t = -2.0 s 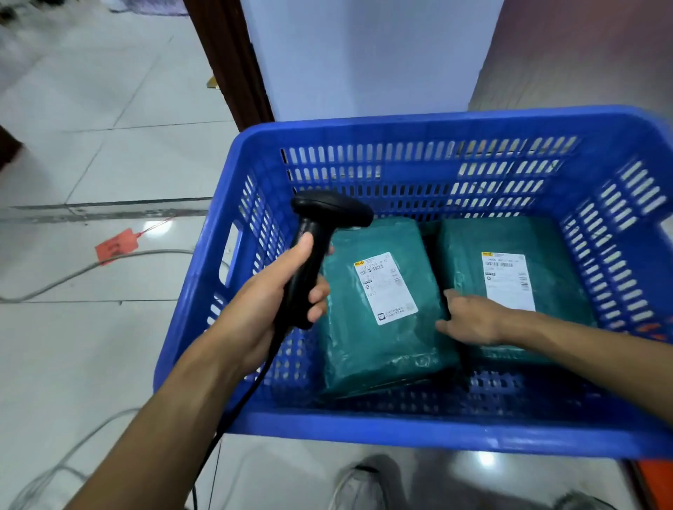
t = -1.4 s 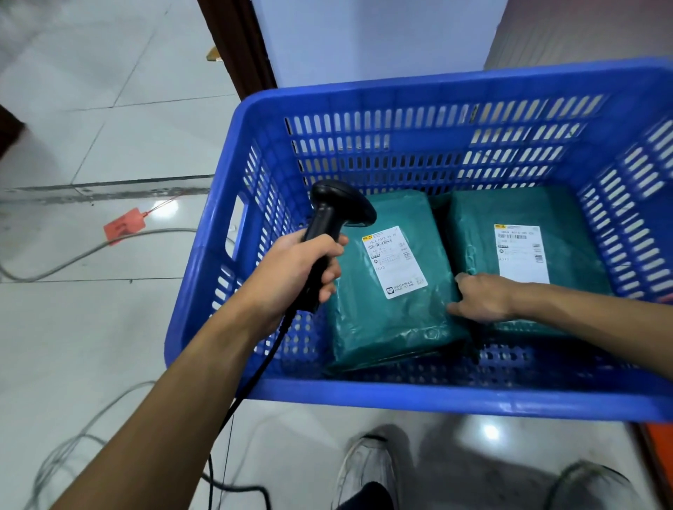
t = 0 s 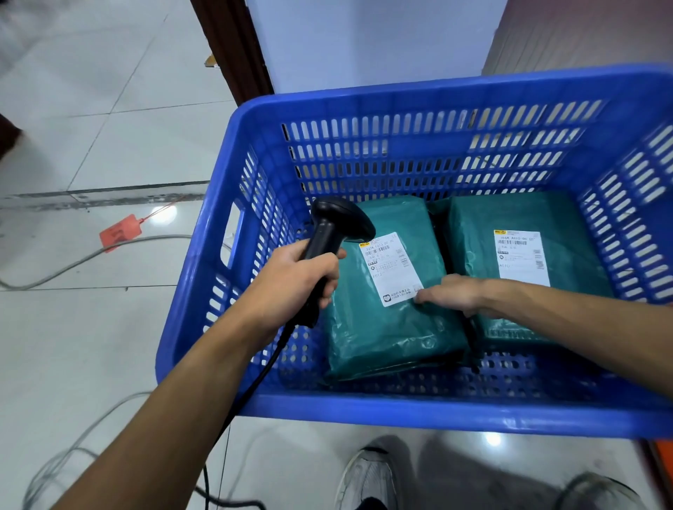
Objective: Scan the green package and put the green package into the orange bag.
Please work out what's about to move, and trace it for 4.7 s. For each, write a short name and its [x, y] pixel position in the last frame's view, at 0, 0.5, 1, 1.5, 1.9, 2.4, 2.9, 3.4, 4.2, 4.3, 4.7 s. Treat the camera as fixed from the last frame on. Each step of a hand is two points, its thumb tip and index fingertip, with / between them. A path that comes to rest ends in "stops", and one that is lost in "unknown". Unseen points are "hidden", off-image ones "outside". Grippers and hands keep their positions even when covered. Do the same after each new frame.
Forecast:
black barcode scanner: [329, 237] [309, 240] [310, 273] [307, 278] [313, 266] [286, 229] [300, 232] [423, 133] hidden hidden hidden
green package with white label: [391, 287] [377, 287] [349, 280] [336, 276] [343, 274] [343, 274] [505, 249] hidden hidden hidden hidden
left hand: [334, 269]/[346, 258] [322, 263]/[320, 272] [318, 288]/[302, 297] [314, 295]/[301, 298] [320, 278]/[304, 293] [299, 245]/[286, 266] [308, 246]/[296, 271] [418, 193]/[404, 211] unknown
right hand: [409, 298]/[425, 296] [397, 268]/[407, 287] [389, 254]/[383, 272] [380, 237]/[375, 254] [381, 238]/[375, 251] [355, 256]/[371, 273] [518, 224]/[553, 194] unknown

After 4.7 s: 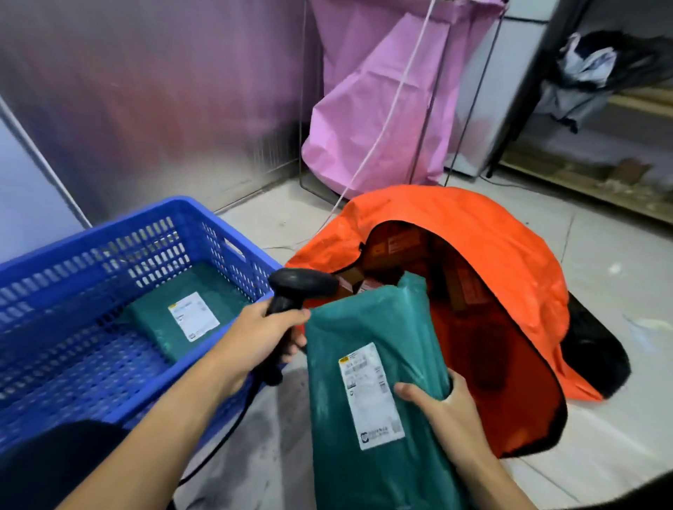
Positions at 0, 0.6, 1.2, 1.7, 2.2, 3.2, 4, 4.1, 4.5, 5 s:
black barcode scanner: [291, 297] [327, 296] [339, 280] [328, 278] [336, 286] [296, 254] [113, 259] [95, 265] [16, 275] [66, 304]
green package with white label: [379, 405] [401, 359] [428, 300] [421, 318] [412, 303] [357, 319] stops
left hand: [307, 314]/[301, 323] [342, 313]/[339, 314] [351, 288]/[352, 292] [339, 288]/[338, 293] [347, 295]/[346, 302] [310, 269]/[306, 270] [138, 286]/[137, 294] [121, 285]/[120, 293] [52, 274]/[55, 289] [88, 308]/[81, 327]
right hand: [397, 393]/[424, 373] [439, 363]/[430, 373] [441, 309]/[431, 323] [440, 329]/[436, 357] [417, 305]/[408, 323] [358, 294]/[359, 305] [211, 242]/[222, 254] [188, 242]/[204, 256] [170, 268]/[186, 273] [207, 290]/[226, 288]

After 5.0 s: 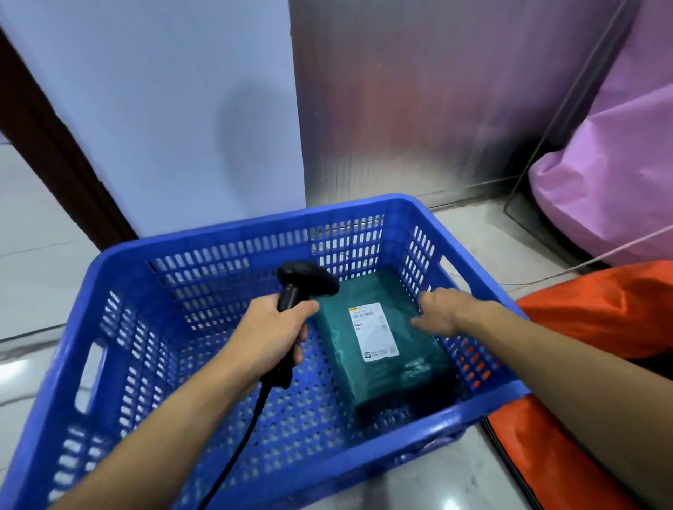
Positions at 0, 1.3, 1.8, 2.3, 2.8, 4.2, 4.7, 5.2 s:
black barcode scanner: [298, 291] [319, 308] [320, 308] [318, 308] [311, 304] [299, 297] [298, 297] [294, 295]
green package with white label: [381, 336] [381, 336] [381, 336] [381, 336] [381, 336] [364, 341] [365, 342] [367, 327]
left hand: [314, 303]/[303, 323] [335, 318]/[326, 343] [335, 318]/[326, 340] [335, 318]/[326, 339] [327, 314]/[319, 335] [315, 302]/[318, 320] [315, 300]/[316, 314] [312, 299]/[311, 312]
right hand: [413, 319]/[433, 323] [417, 346]/[429, 353] [418, 343]/[434, 354] [418, 345]/[432, 353] [415, 334]/[425, 341] [362, 293]/[382, 311] [396, 297]/[394, 298] [383, 264]/[391, 274]

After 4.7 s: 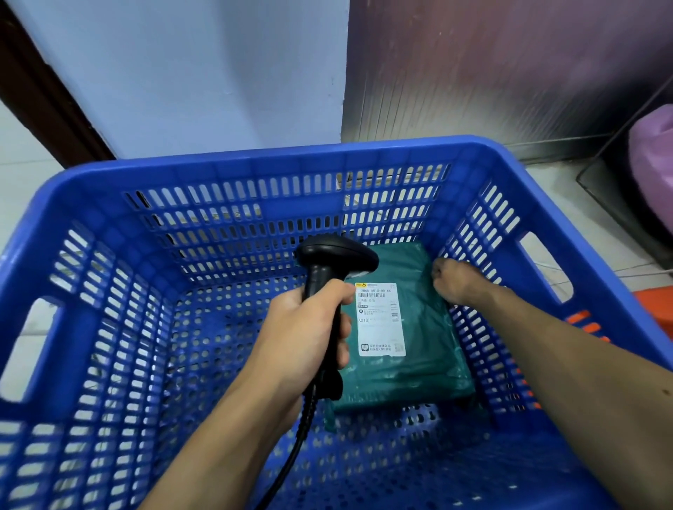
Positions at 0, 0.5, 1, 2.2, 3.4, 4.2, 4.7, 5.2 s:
black barcode scanner: [328, 276] [323, 273] [317, 273] [276, 155] hidden hidden hidden hidden
green package with white label: [395, 326] [410, 323] [419, 328] hidden hidden hidden outside outside
left hand: [354, 285]/[351, 302] [350, 284]/[346, 301] [343, 281]/[342, 301] [338, 190]/[330, 227] unknown
right hand: [440, 276]/[436, 277] [441, 236]/[450, 251] [373, 256]/[387, 251] [600, 265]/outside unknown

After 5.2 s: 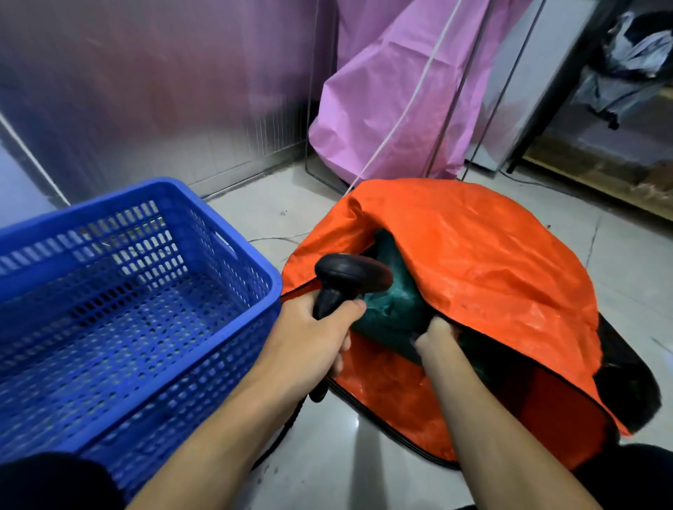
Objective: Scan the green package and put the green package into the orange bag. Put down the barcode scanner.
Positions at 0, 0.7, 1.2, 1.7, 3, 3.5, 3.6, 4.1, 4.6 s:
black barcode scanner: [342, 287] [330, 286] [323, 287] [348, 300] hidden hidden hidden hidden outside
green package with white label: [400, 305] [432, 314] [432, 314] [432, 314] hidden hidden hidden hidden hidden
large orange zip bag: [463, 305] [465, 313] [453, 324] [470, 335] outside outside hidden hidden hidden
left hand: [361, 298]/[347, 327] [349, 300]/[336, 325] [343, 299]/[327, 326] [365, 316]/[355, 335] unknown
right hand: [429, 297]/[419, 305] [444, 224]/[419, 245] [478, 167]/[440, 181] [512, 256]/[517, 233] unknown

